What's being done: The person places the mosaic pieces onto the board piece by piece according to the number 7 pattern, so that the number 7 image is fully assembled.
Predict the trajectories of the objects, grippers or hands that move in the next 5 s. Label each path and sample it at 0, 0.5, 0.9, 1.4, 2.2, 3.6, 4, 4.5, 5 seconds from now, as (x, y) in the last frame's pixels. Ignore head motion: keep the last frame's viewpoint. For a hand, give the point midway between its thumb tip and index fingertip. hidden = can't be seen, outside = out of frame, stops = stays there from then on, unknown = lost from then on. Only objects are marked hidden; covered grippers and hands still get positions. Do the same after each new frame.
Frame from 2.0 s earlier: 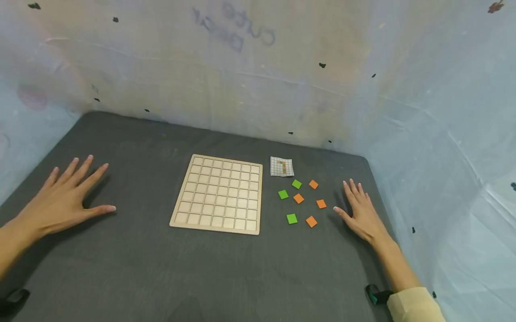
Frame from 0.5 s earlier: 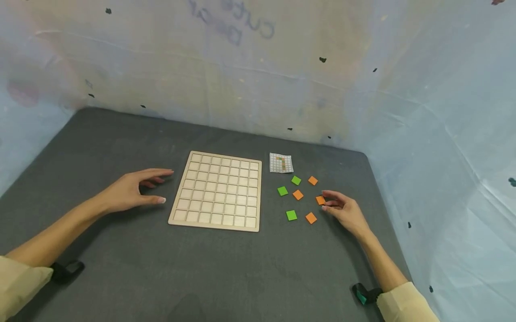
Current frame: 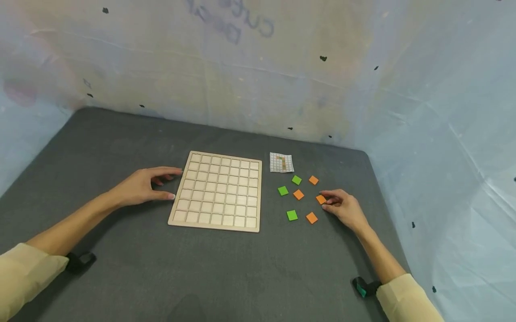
orange square mosaic tile: (321, 199) (320, 199) (320, 198) (320, 197) (319, 195) (319, 191) (310, 186) (293, 182) (279, 175)
right hand: (320, 201) (319, 201) (319, 200) (319, 199) (318, 197) (317, 194) (307, 189) (292, 182) (276, 175)

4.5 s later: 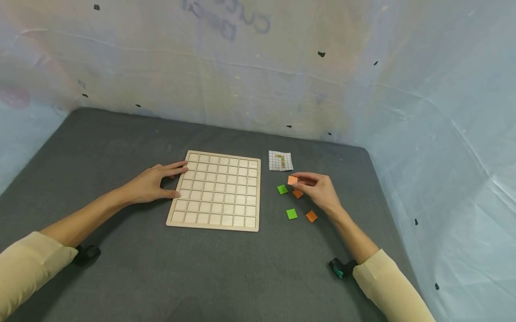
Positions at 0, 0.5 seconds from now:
orange square mosaic tile: (293, 181) (278, 173)
right hand: (291, 181) (275, 174)

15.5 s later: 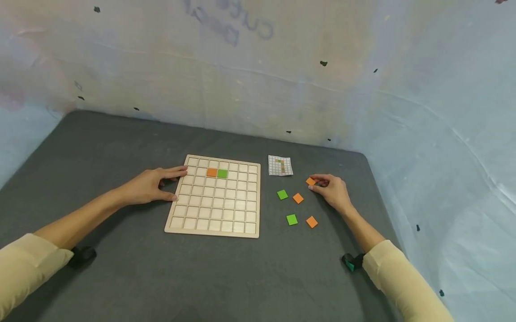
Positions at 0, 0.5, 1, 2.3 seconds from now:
orange square mosaic tile: (310, 182) (312, 182) (310, 180) (269, 167)
right hand: (307, 183) (308, 183) (309, 182) (265, 168)

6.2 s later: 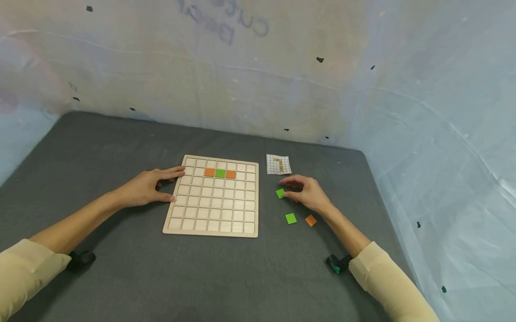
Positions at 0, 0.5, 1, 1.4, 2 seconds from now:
green square mosaic tile: (281, 193) (280, 193) (280, 193) (281, 192) (279, 183)

